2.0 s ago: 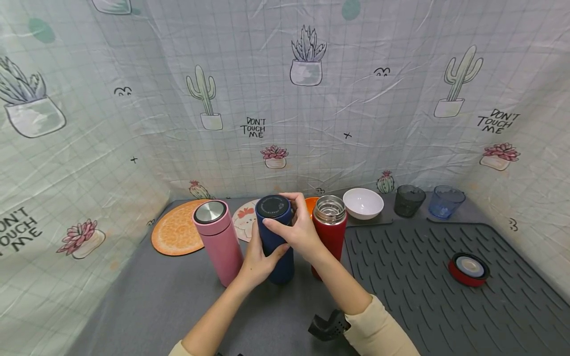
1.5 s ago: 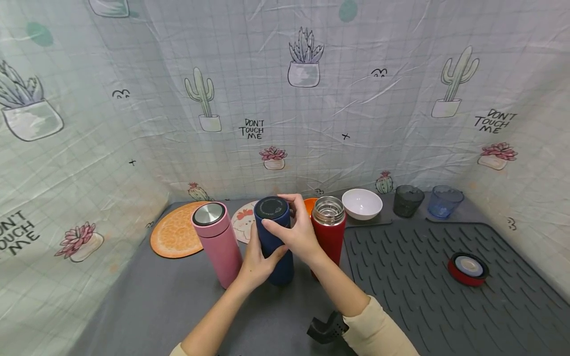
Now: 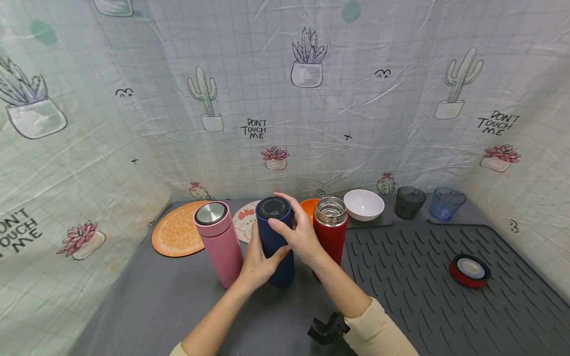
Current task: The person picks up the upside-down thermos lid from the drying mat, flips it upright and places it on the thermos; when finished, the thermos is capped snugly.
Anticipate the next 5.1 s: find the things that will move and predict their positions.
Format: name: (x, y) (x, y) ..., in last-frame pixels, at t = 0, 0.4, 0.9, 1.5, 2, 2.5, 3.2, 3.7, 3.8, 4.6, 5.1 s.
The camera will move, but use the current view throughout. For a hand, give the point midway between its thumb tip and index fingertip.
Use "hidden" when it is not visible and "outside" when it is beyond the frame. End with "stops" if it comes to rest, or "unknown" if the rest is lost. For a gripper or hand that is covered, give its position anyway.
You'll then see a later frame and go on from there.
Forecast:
red thermos lid with steel top: (469, 271) (469, 271) (469, 271) (469, 271) (469, 271) (469, 271) (470, 268) (469, 266) (466, 264) (403, 257) (360, 273)
left hand: (277, 230) (278, 229) (276, 230) (269, 225) (266, 242) (309, 272) (316, 285) (307, 277) stops
right hand: (270, 206) (271, 207) (270, 207) (282, 211) (341, 236) (412, 235) (468, 257) (464, 264) (461, 261) (396, 256) (351, 272)

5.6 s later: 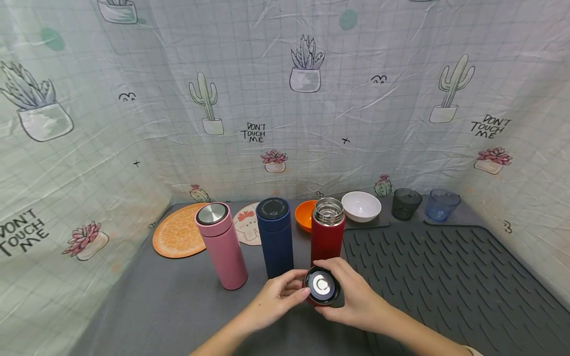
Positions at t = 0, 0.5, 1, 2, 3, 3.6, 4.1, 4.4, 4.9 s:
red thermos lid with steel top: (322, 286) (308, 295) (305, 290) (306, 282) (318, 262) (337, 209) (331, 203) stops
left hand: (308, 282) (308, 287) (304, 284) (301, 286) (304, 260) (317, 235) (327, 225) stops
right hand: (313, 287) (300, 296) (304, 292) (303, 279) (313, 259) (333, 209) (329, 202) (328, 204) (327, 207)

